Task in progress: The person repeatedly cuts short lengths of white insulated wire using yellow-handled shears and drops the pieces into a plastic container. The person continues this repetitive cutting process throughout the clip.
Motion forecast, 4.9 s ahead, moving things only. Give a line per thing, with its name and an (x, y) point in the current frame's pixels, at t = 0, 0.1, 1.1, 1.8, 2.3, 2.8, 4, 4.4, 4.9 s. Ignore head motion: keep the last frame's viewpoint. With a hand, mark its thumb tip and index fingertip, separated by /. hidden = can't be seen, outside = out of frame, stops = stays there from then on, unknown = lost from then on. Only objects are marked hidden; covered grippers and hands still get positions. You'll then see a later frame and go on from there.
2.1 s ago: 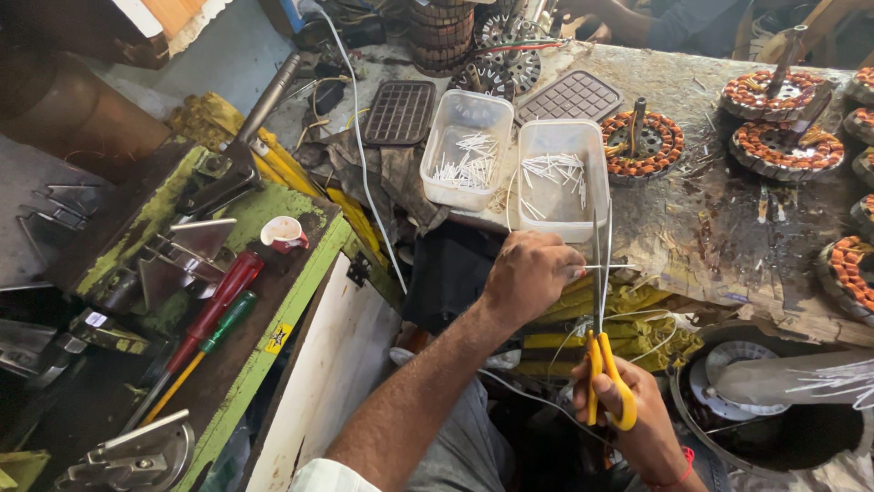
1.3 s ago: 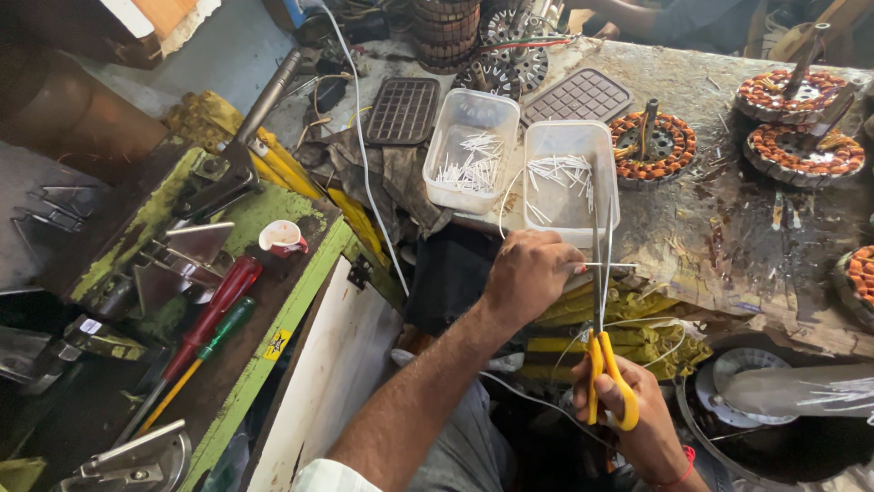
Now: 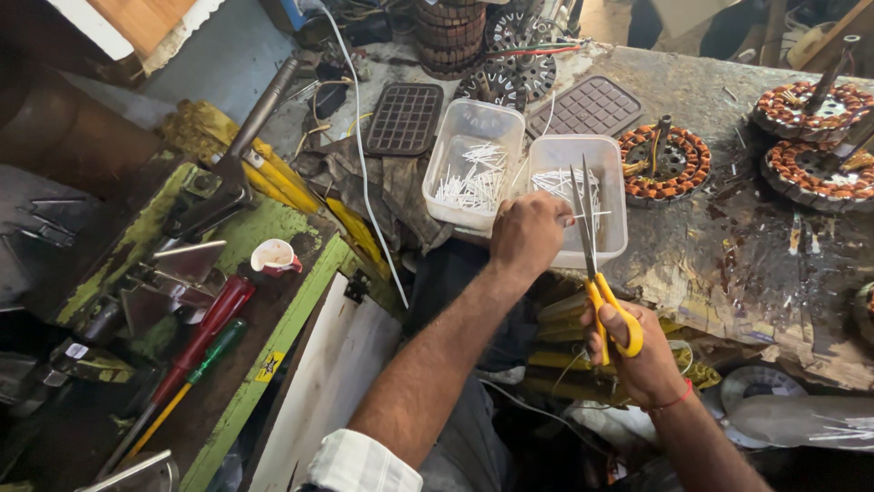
yellow-handled shears: (594, 273) (592, 271) (702, 237) (722, 324) (659, 368) (674, 349) (654, 348) (648, 347) (640, 346)
thin white insulated wire: (578, 216) (575, 215) (614, 273) (599, 266) (604, 274) (608, 280) (607, 283) stops
left hand: (566, 215)/(571, 217) (568, 214)/(569, 216) (604, 279)/(605, 266) (573, 270)/(571, 263) (581, 279)/(578, 273) (585, 284)/(583, 276) stops
right hand: (605, 307)/(587, 321) (601, 306)/(587, 321) (637, 278)/(650, 258) (741, 391)/(671, 357) (687, 435)/(629, 409) (688, 404)/(640, 390) (662, 407)/(621, 387) (658, 406)/(618, 386) (648, 404)/(611, 386)

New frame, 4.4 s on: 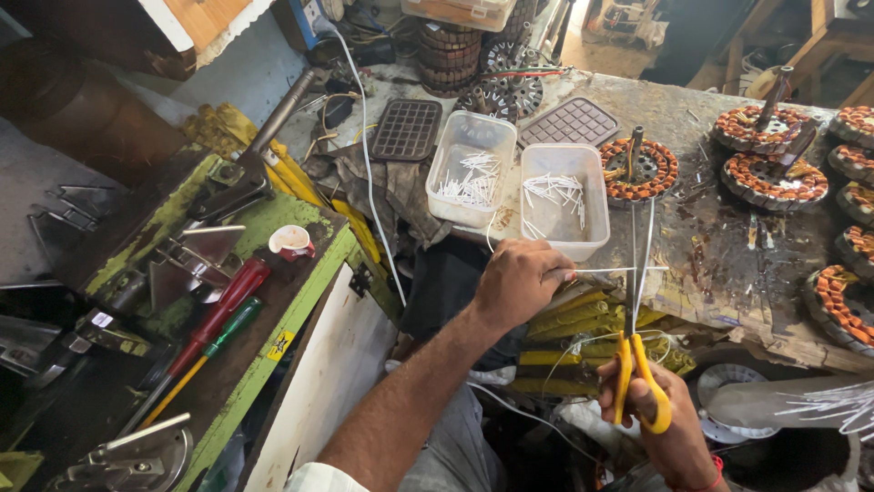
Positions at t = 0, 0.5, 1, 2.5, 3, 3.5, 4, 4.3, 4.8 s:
yellow-handled shears: (630, 331) (623, 330) (615, 319) (651, 242) (701, 254) (649, 385) (633, 355) (640, 345) (640, 347)
thin white insulated wire: (590, 271) (587, 269) (577, 261) (559, 251) (590, 282) (586, 269) (592, 287) stops
left hand: (573, 274)/(571, 269) (572, 273)/(570, 268) (563, 267)/(561, 261) (552, 248)/(551, 243) (573, 283)/(570, 278) (566, 274)/(562, 270) (577, 290)/(572, 284) stops
right hand: (639, 381)/(604, 370) (631, 378)/(597, 370) (620, 365)/(595, 362) (602, 283)/(605, 270) (633, 284)/(646, 271) (665, 436)/(625, 420) (650, 409)/(607, 397) (657, 397)/(612, 388) (651, 394)/(613, 387)

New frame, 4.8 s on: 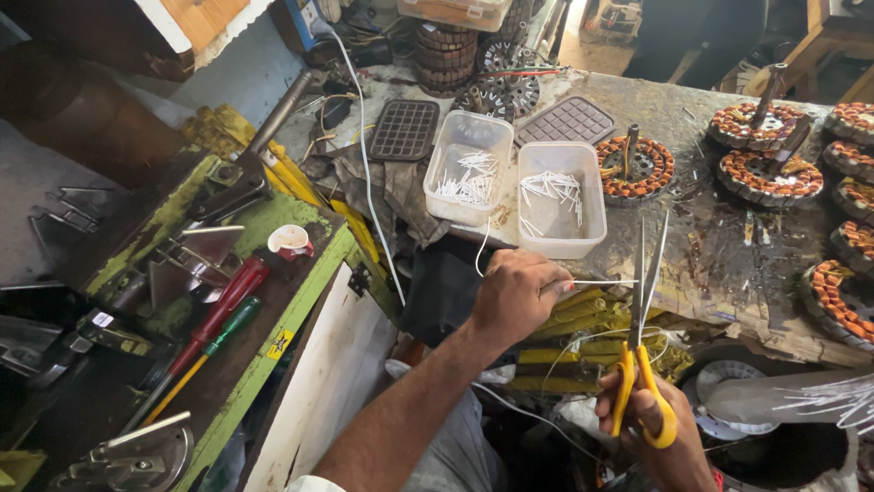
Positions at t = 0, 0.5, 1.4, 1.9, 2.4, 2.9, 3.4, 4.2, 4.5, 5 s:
yellow-handled shears: (635, 342) (631, 340) (625, 341) (619, 340) (613, 341) (607, 342) (601, 340) (580, 263) (570, 252) (574, 253)
thin white insulated wire: (589, 283) (589, 283) (585, 282) (584, 282) (584, 282) (583, 282) (582, 281) (555, 215) (547, 208) (548, 210)
left hand: (571, 285)/(566, 280) (572, 286)/(567, 280) (568, 286)/(564, 280) (570, 285)/(565, 280) (569, 286)/(564, 282) (570, 287)/(564, 283) (570, 286)/(565, 281) (550, 219)/(544, 218) (542, 208)/(537, 208) (543, 212)/(537, 212)
right hand: (646, 388)/(609, 382) (640, 388)/(604, 382) (637, 390)/(600, 381) (628, 386)/(596, 383) (623, 390)/(591, 383) (613, 391)/(586, 386) (607, 389)/(581, 383) (610, 290)/(577, 307) (604, 271)/(569, 296) (619, 271)/(574, 297)

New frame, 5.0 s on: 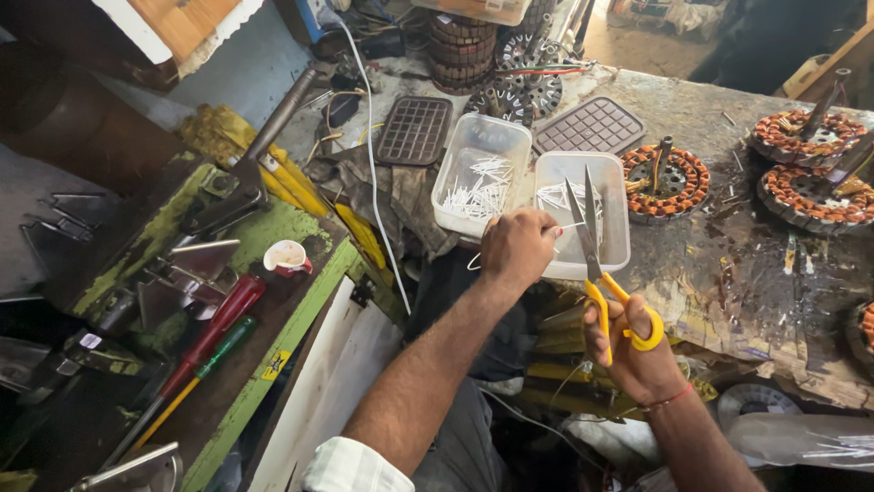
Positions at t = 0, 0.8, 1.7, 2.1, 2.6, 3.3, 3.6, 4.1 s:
yellow-handled shears: (594, 273) (718, 264) (751, 396) (663, 458) (649, 483) (647, 474) (643, 473) (638, 475)
thin white insulated wire: (567, 225) (615, 296) (612, 324) (616, 342) (589, 415) (593, 425) (593, 434) (593, 437)
left hand: (561, 228)/(555, 226) (599, 294)/(596, 286) (583, 327)/(579, 322) (586, 347)/(580, 343) (548, 426)/(546, 422) (555, 439)/(551, 431) (556, 445)/(553, 437) (559, 448)/(556, 440)
right hand: (644, 297)/(593, 322) (644, 306)/(659, 282) (769, 467)/(703, 426) outside outside outside outside outside

